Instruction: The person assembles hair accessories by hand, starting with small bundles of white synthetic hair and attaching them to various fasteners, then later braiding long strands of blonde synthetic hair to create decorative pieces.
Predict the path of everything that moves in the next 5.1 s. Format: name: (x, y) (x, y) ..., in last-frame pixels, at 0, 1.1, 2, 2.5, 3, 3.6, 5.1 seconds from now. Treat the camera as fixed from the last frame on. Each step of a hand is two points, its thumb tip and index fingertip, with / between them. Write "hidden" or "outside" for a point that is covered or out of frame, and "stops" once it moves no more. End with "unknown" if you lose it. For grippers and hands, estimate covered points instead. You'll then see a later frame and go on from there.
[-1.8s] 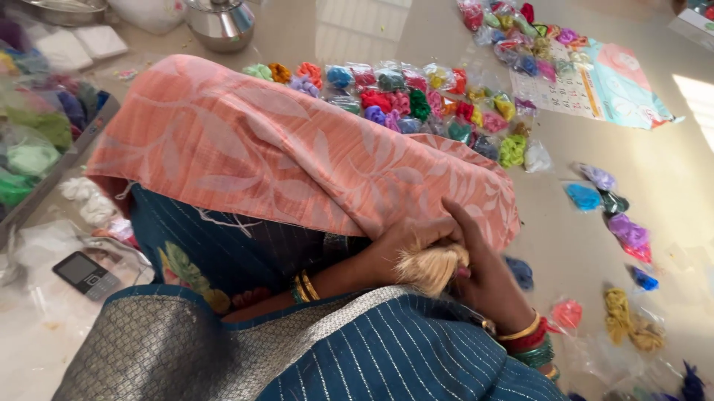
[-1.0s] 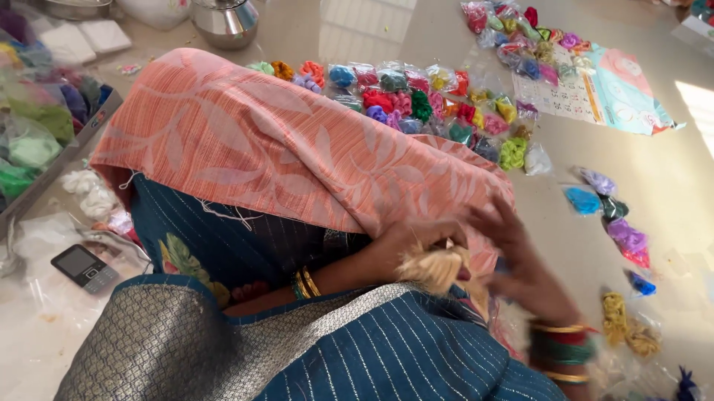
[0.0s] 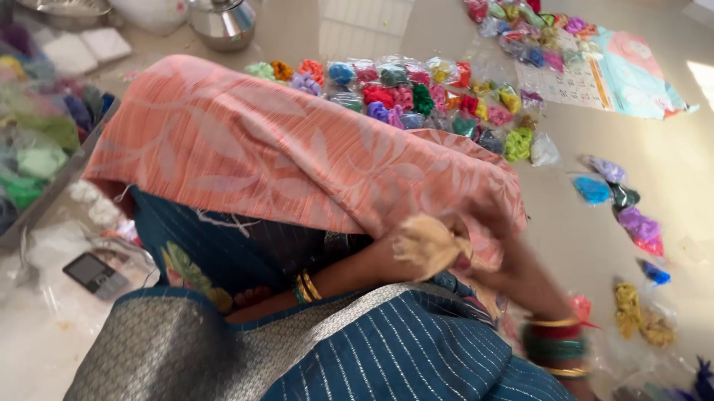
blonde synthetic hair bundle: (441, 245) (433, 242) (438, 263) (426, 196) (434, 245) (454, 257) (427, 219)
left hand: (462, 246)/(460, 241) (458, 253)/(453, 241) (450, 256)/(456, 255) (400, 194)/(416, 191) (445, 240)/(453, 231) (449, 269)/(457, 247) (436, 213)/(434, 198)
right hand: (471, 271)/(490, 195) (460, 261)/(462, 214) (449, 272)/(448, 216) (561, 301)/(559, 272) (468, 266)/(460, 228) (503, 275)/(514, 217) (558, 291)/(561, 276)

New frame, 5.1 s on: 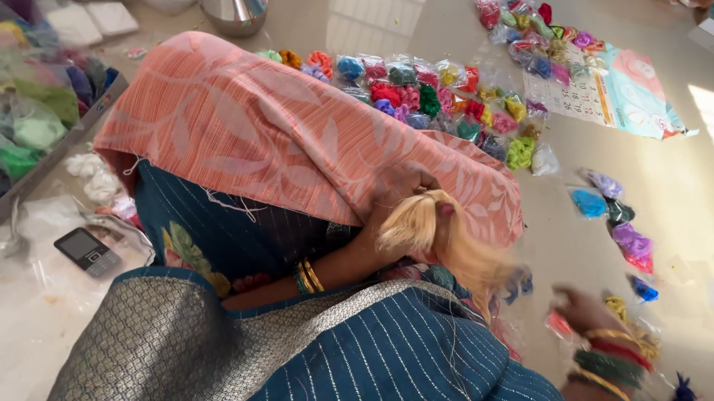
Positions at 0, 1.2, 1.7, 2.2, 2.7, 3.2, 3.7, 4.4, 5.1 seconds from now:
blonde synthetic hair bundle: (437, 217) (453, 236) (440, 211) (438, 218) (431, 196) (402, 176) (437, 215) (440, 225) (442, 240)
left hand: (446, 212)/(445, 197) (437, 215)/(455, 220) (456, 231)/(448, 208) (461, 218)/(450, 200) (420, 180)/(408, 169) (399, 160)/(392, 155) (426, 196)/(415, 181) (455, 219)/(451, 203) (460, 246)/(463, 221)
right hand: (553, 297)/(557, 283) (495, 271)/(518, 214) (526, 260)/(517, 239) (497, 253)/(507, 231) (491, 248)/(518, 212) (481, 253)/(484, 256) (496, 246)/(513, 235) (498, 269)/(508, 260) (460, 271)/(465, 217)

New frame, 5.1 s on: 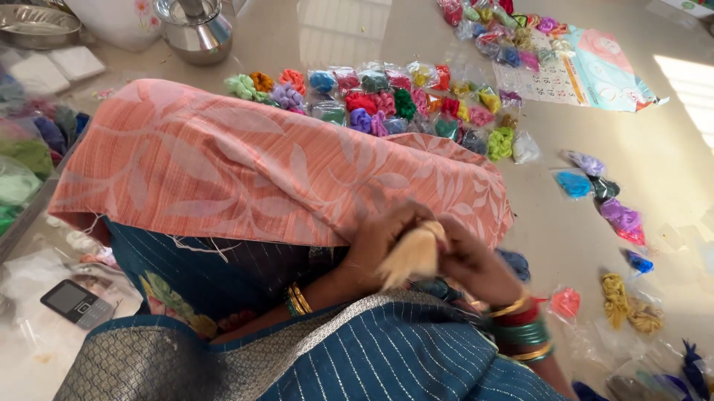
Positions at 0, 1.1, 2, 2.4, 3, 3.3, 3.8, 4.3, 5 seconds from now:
blonde synthetic hair bundle: (417, 245) (413, 201) (415, 213) (425, 244) (413, 213) (427, 248) (413, 215) (427, 266) (416, 228)
left hand: (433, 250)/(433, 225) (381, 188)/(396, 181) (412, 221)/(413, 204) (426, 233)/(428, 223) (414, 216)/(408, 200) (436, 254)/(442, 234) (417, 227)/(418, 209) (442, 268)/(445, 244) (425, 233)/(422, 217)
right hand: (440, 273)/(439, 218) (533, 257)/(526, 243) (537, 262)/(530, 244) (480, 261)/(492, 210) (544, 277)/(539, 253) (477, 259)/(486, 210) (540, 258)/(536, 233) (435, 272)/(442, 212) (487, 254)/(495, 217)

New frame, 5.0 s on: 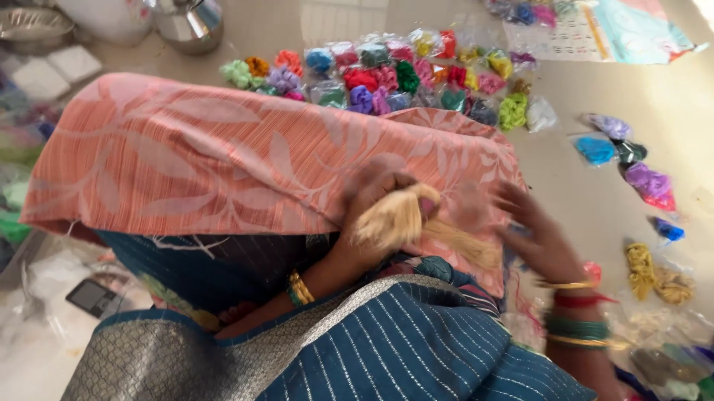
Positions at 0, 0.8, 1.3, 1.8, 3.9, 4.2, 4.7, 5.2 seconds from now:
blonde synthetic hair bundle: (415, 209) (410, 205) (400, 185) (426, 226) (510, 253) (628, 239) (425, 211) (411, 223)
pink leaf-patterned cloth: (273, 162) (273, 162) (273, 162) (273, 162) (329, 182) (282, 173) stops
left hand: (424, 214)/(421, 197) (404, 189)/(411, 184) (455, 179)/(453, 161) (423, 218)/(422, 200) (413, 285)/(470, 198) (448, 285)/(462, 237) (427, 223)/(429, 191) (421, 232)/(421, 208)
right hand: (496, 232)/(505, 192) (527, 243)/(522, 224) (515, 217)/(497, 188) (475, 242)/(487, 170) (551, 244)/(535, 221) (597, 181)/(588, 180) (426, 228)/(419, 210) (426, 237)/(414, 209)

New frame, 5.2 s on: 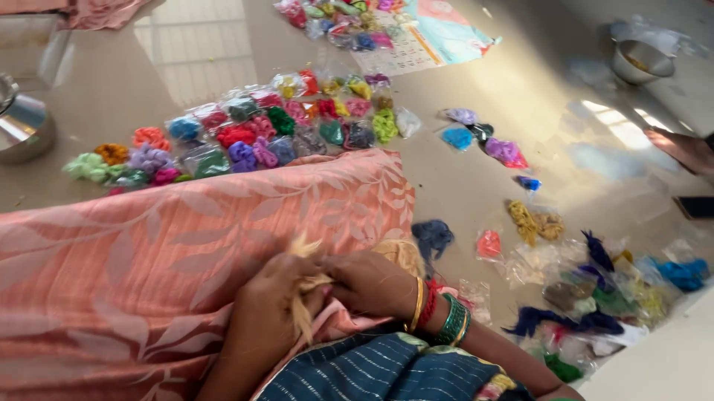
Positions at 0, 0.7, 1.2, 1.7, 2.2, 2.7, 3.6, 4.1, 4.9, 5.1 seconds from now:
blonde synthetic hair bundle: (310, 284) (301, 261) (298, 235) (290, 249) (314, 243) (317, 232) (319, 236) (329, 271) (319, 263) (345, 278)
left hand: (322, 291)/(313, 267) (292, 263)/(285, 243) (268, 255)/(268, 234) (296, 251)/(290, 231) (329, 245)/(315, 224) (277, 252)/(272, 230) (288, 254)/(277, 240) (331, 277)/(321, 261) (322, 284)/(315, 266) (332, 284)/(327, 276)
right hand: (331, 291)/(310, 268) (387, 247)/(374, 199) (426, 222)/(405, 208) (360, 303)/(337, 285) (359, 287)/(354, 267) (424, 224)/(407, 209) (413, 235)/(391, 218) (373, 281)/(347, 212) (396, 261)/(382, 213) (351, 294)/(324, 238)

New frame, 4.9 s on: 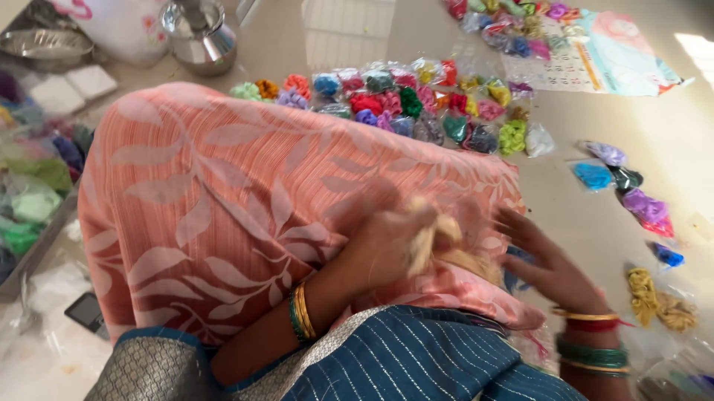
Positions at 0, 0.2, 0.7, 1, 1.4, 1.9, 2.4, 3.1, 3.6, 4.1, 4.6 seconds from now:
blonde synthetic hair bundle: (440, 232) (455, 256) (439, 228) (449, 248) (430, 193) (459, 257) (409, 203) (429, 194) (449, 243) (439, 196) (449, 265)
left hand: (435, 250)/(434, 233) (448, 254)/(445, 245) (423, 235)/(421, 217) (440, 254)/(433, 240) (404, 204)/(410, 196) (444, 269)/(447, 248) (403, 211)/(407, 195) (401, 205)/(406, 190) (442, 245)/(442, 239) (414, 200)/(413, 193) (455, 277)/(445, 253)
right hand: (500, 266)/(500, 215) (448, 275)/(444, 214) (519, 289)/(513, 265) (467, 273)/(469, 204) (535, 249)/(525, 237) (489, 270)/(494, 204) (540, 279)/(541, 264) (544, 257)/(530, 233) (455, 269)/(463, 192) (550, 276)/(546, 265) (440, 270)/(448, 204)

